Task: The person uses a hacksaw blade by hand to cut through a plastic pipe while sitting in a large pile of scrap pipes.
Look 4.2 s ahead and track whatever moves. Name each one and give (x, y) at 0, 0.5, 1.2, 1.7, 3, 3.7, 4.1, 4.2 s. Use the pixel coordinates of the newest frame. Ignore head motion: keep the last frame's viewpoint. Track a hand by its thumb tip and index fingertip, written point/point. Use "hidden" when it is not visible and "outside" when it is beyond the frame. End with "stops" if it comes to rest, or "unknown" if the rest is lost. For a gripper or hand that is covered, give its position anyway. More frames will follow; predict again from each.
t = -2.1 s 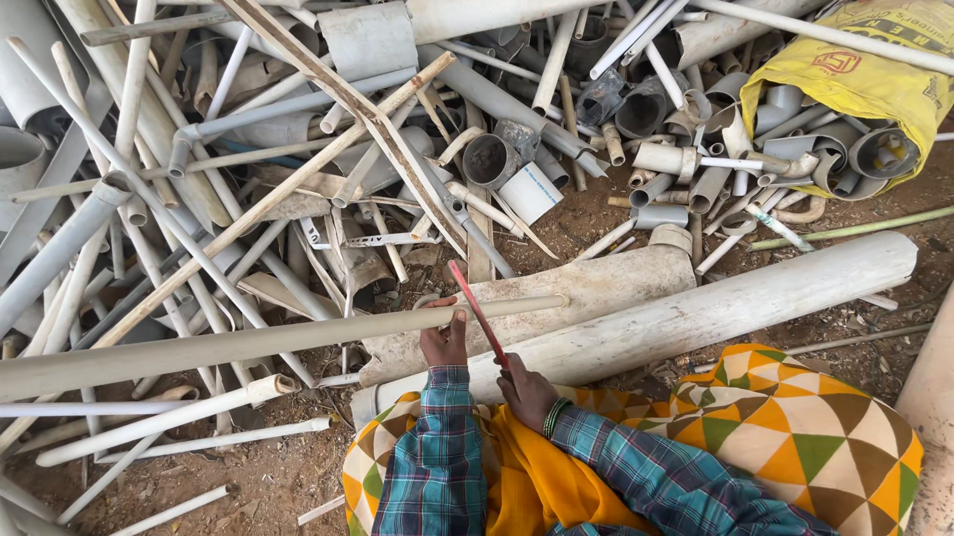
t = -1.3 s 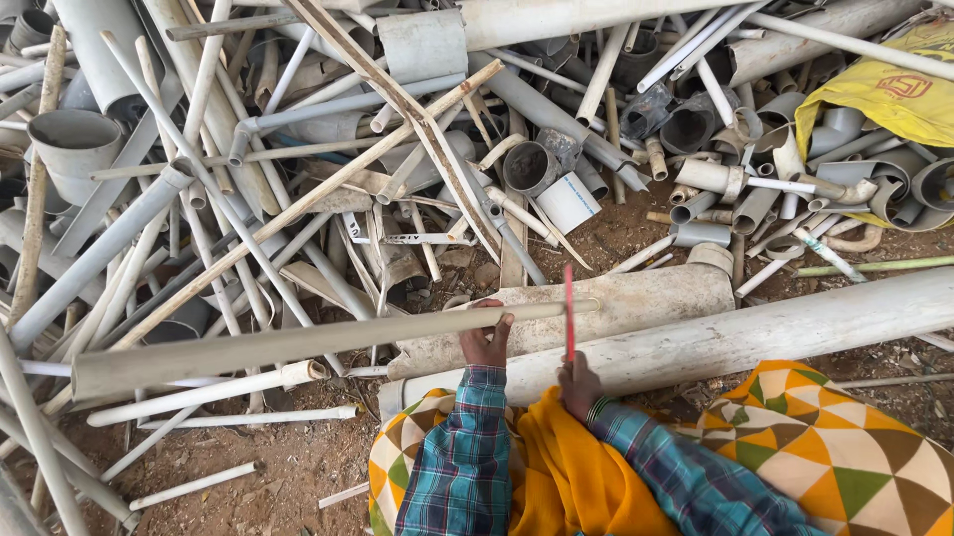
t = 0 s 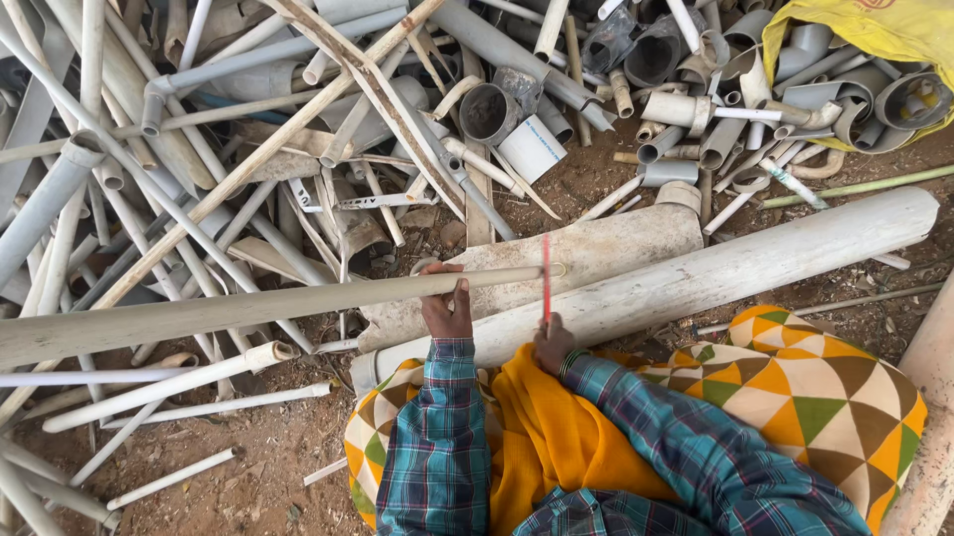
long beige plastic pipe: (268, 307) (281, 308) (280, 308) (289, 297) (316, 336) (323, 309) stops
red hacksaw blade: (546, 280) (506, 276) (545, 277) (557, 276) (532, 270) (481, 276) (518, 273) (466, 284)
left hand: (463, 279)/(443, 267) (459, 276)/(442, 267) (436, 281)/(411, 270) (448, 275)/(423, 262) (448, 275)/(441, 276) (451, 274)/(443, 275) stops
right hand: (534, 328)/(540, 319) (516, 337)/(520, 321) (532, 324)/(540, 317) (540, 320)/(545, 316) (530, 323)/(535, 314) (510, 344)/(510, 329) (523, 330)/(526, 319) (503, 346)/(503, 329)

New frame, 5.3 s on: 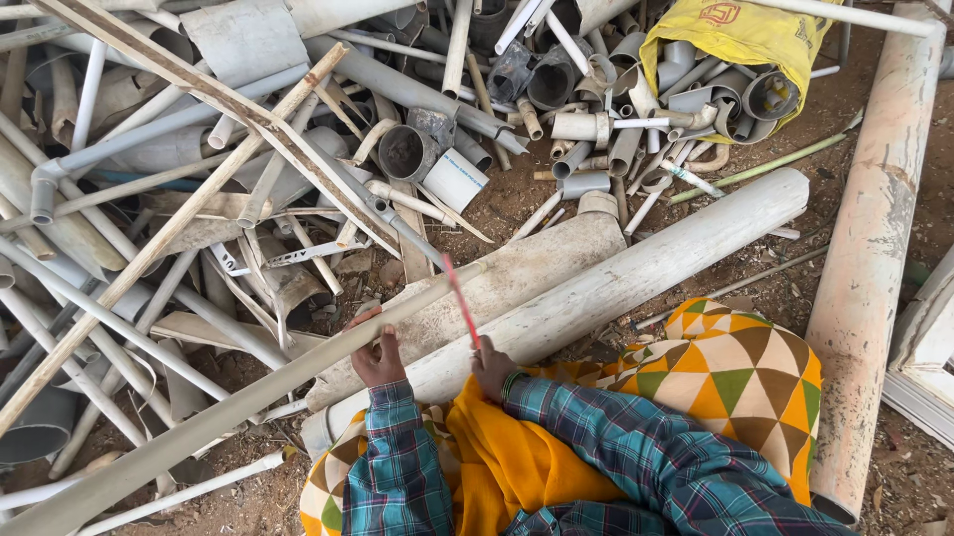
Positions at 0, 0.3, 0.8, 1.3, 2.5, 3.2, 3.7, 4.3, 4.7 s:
long beige plastic pipe: (253, 406) (306, 396) (271, 398) (264, 367) (279, 355) (281, 356) (263, 361) (231, 357) (228, 365)
red hacksaw blade: (462, 304) (413, 319) (408, 346) (415, 318) (417, 307) (489, 310) (485, 311) (407, 321) (413, 310)
left hand: (388, 322)/(374, 315) (389, 322)/(371, 321) (400, 327)/(389, 328) (398, 323)/(388, 327) (398, 318)/(389, 321) (382, 319)/(378, 322) (389, 318)/(387, 320) (387, 313)/(384, 317) (397, 315)/(379, 316)
right hand: (471, 358)/(475, 345) (452, 381)/(452, 364) (453, 388)/(455, 378) (455, 368)/(453, 356) (451, 374)/(452, 358) (479, 347)/(482, 346) (481, 346)/(485, 344) (453, 377)/(453, 365) (453, 374)/(453, 360)

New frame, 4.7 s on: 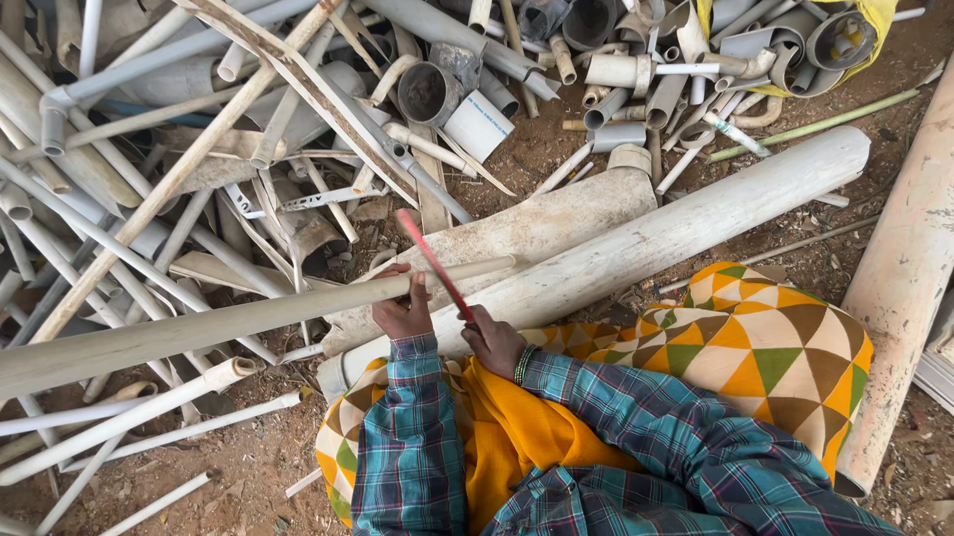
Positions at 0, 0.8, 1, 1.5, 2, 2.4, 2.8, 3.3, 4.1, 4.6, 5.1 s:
long beige plastic pipe: (250, 316) (248, 374) (241, 372) (229, 354) (259, 282) (268, 276) (245, 270) (242, 271) (246, 276) (248, 299) (229, 301)
red hacksaw blade: (435, 266) (465, 263) (474, 258) (514, 257) (501, 240) (508, 243) (505, 244) (515, 246) (470, 230) (488, 230) (512, 238)
left hand: (419, 272)/(401, 273) (416, 281)/(399, 279) (417, 281)/(400, 279) (431, 266)/(416, 267) (431, 248)/(419, 250) (435, 248)/(420, 248) (430, 246)/(417, 249) (426, 246)/(416, 250) (433, 246)/(417, 248) (431, 255)/(414, 251) (426, 257)/(408, 251)
right hand: (474, 333)/(474, 320) (483, 319)/(486, 312) (493, 312)/(496, 304) (508, 286)/(512, 287) (499, 275)/(503, 281) (501, 276)/(507, 281) (503, 276)/(508, 278) (505, 274)/(512, 276) (494, 281)/(499, 273) (501, 267)/(506, 266) (517, 266)/(516, 263)

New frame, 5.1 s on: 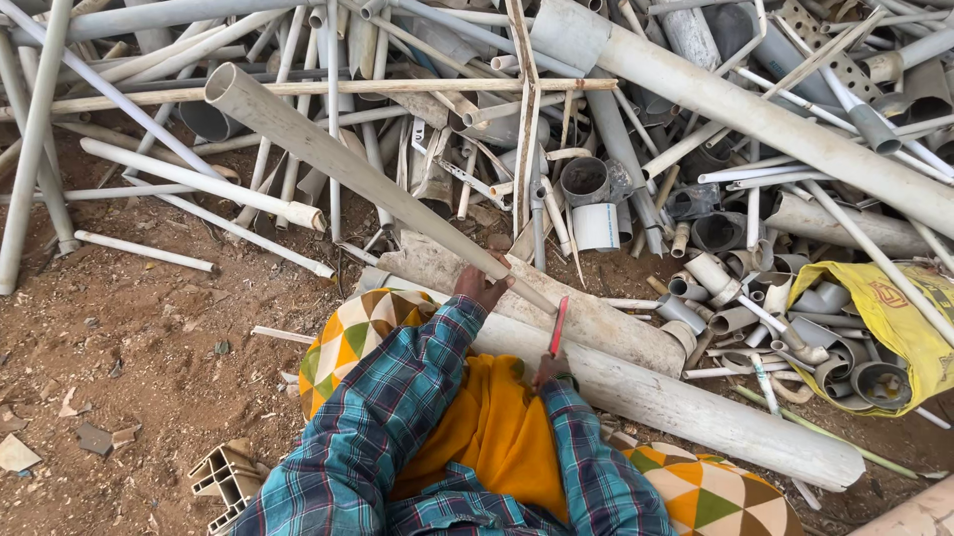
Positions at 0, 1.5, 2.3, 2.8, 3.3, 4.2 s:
long beige plastic pipe: (377, 188) (355, 200) (332, 212) (327, 217) (325, 221) (323, 229)
red hacksaw blade: (558, 328) (541, 292) (550, 327) (543, 326) (540, 322) (535, 327)
left hand: (511, 280)/(504, 265) (509, 289)/(500, 276) (500, 293)/(492, 280) (495, 297)/(485, 284) (493, 298)/(482, 286) (489, 304)/(479, 292)
right hand: (544, 349)/(544, 347) (527, 336)/(528, 340) (537, 347)/(534, 351) (526, 351)/(525, 355) (524, 355)/(521, 354) (521, 360)/(518, 360)

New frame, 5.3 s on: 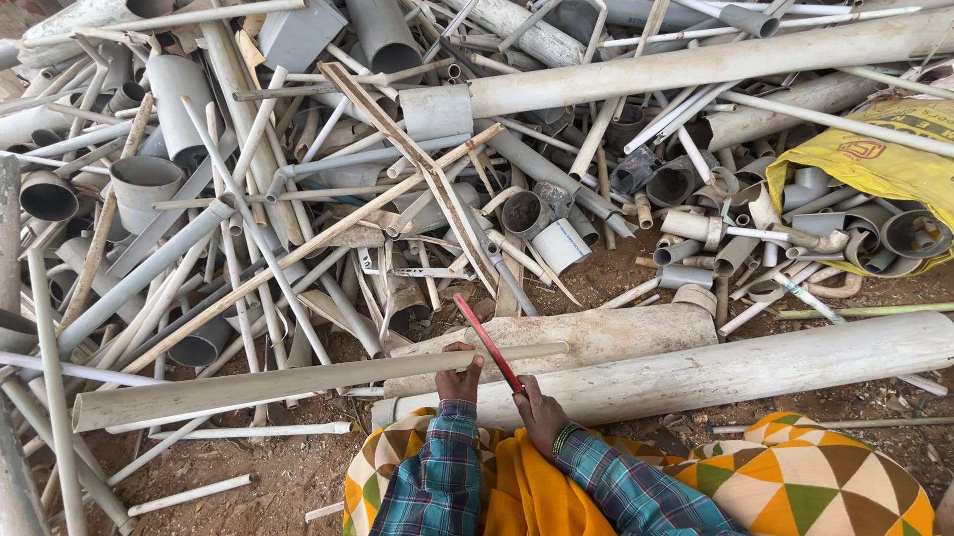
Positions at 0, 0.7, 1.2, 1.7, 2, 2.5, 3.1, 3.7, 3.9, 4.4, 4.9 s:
long beige plastic pipe: (313, 380) (312, 377) (312, 376) (313, 367) (309, 365) (315, 371) (315, 383) (321, 386) (317, 377) (291, 365) (317, 370)
red hacksaw blade: (487, 342) (568, 355) (571, 356) (569, 358) (521, 343) (541, 351) (557, 351) (479, 350) (557, 357) (551, 353) (554, 342)
left hand: (483, 355)/(469, 350) (485, 353)/(472, 349) (484, 354)/(471, 349) (484, 350)/(471, 346) (483, 350)/(470, 347) (469, 355)/(458, 349) (473, 355)/(452, 355) (467, 362)/(453, 360) (463, 358)/(445, 353) (461, 355)/(452, 344) (465, 350)/(454, 341)
right hand: (523, 393)/(526, 382) (572, 379)/(575, 380) (569, 376)/(570, 378) (570, 378)/(570, 379) (540, 385)/(540, 378) (553, 391)/(555, 387) (556, 392)/(558, 386) (511, 412)/(511, 394) (557, 392)/(559, 388) (555, 388)/(557, 387) (553, 377)/(556, 375)

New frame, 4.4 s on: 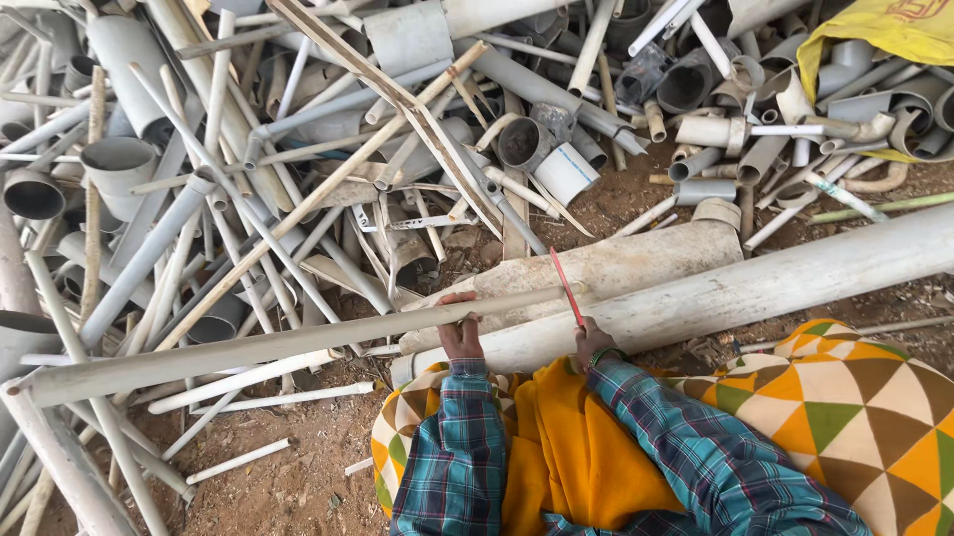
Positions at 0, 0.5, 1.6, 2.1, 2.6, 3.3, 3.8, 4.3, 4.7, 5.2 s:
long beige plastic pipe: (298, 341) (326, 340) (312, 351) (301, 356) (319, 335) (322, 320) (303, 320) (305, 328) (321, 327) (300, 316)
red hacksaw blade: (566, 289) (568, 276) (529, 274) (500, 280) (481, 287) (571, 265) (562, 262) (526, 260) (550, 255) (518, 258)
left hand: (470, 307)/(459, 296) (474, 301)/(462, 292) (478, 294)/(469, 290) (472, 294)/(462, 291) (477, 289)/(465, 287) (481, 278)/(469, 276) (476, 273)/(463, 272) (478, 271)/(463, 269) (488, 274)/(472, 270) (469, 270)/(453, 269)
right hand: (574, 324)/(576, 322) (571, 313)/(574, 309) (544, 321)/(542, 316) (532, 339)/(528, 327) (529, 336)/(527, 321) (573, 301)/(570, 302) (565, 294)/(566, 297) (543, 298)/(543, 296) (561, 295)/(558, 291) (542, 306)/(539, 299)

